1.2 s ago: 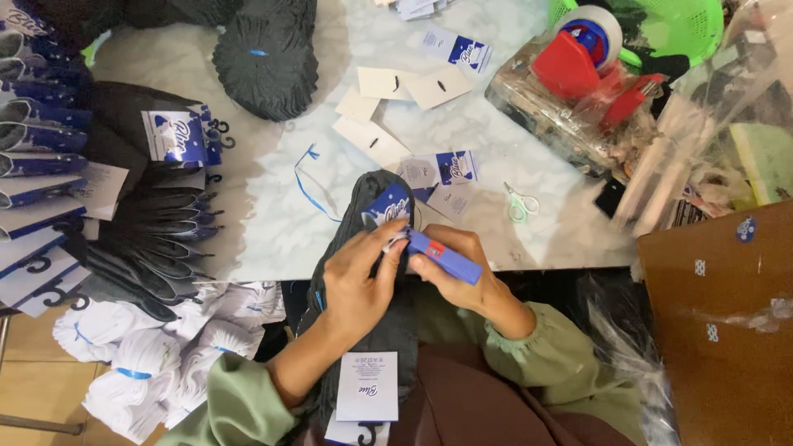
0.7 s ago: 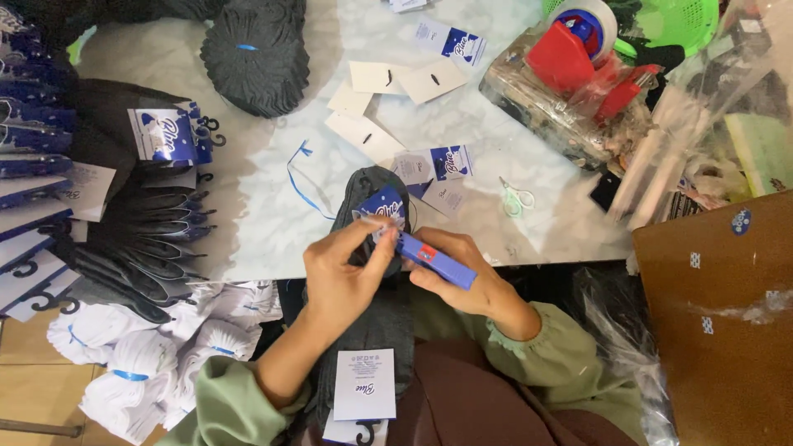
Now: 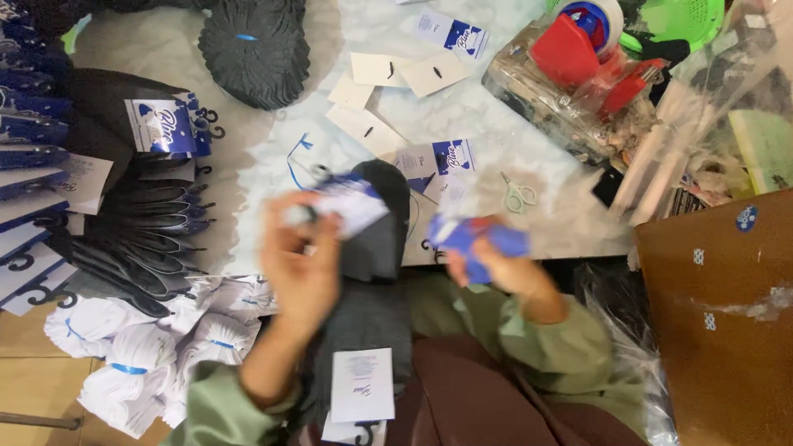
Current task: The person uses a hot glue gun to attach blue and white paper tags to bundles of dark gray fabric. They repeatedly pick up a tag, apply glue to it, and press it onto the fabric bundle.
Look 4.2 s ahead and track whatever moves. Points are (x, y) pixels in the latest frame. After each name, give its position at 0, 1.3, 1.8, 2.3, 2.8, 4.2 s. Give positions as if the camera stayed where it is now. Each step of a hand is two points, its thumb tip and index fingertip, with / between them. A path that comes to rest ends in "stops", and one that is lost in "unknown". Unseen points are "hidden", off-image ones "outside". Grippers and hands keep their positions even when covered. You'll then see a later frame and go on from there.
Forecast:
blue tagging (glue) gun: (478, 238) (502, 167) (545, 151) (442, 238) (458, 214) (424, 241)
dark gray sock pair with blue and white tag: (353, 235) (326, 347) stops
blue and white paper tag: (439, 159) (460, 189) (508, 187) (378, 230) (390, 235) (371, 198)
left hand: (334, 219)/(319, 196) (357, 228)/(349, 215) (365, 214)/(362, 189) (376, 235)/(387, 216) (381, 240)/(383, 228) (371, 236)/(372, 208)
right hand: (464, 234)/(456, 267) (477, 184)/(477, 169) (487, 170)/(482, 155) (392, 252)/(397, 212) (408, 233)/(431, 194) (407, 233)/(397, 253)

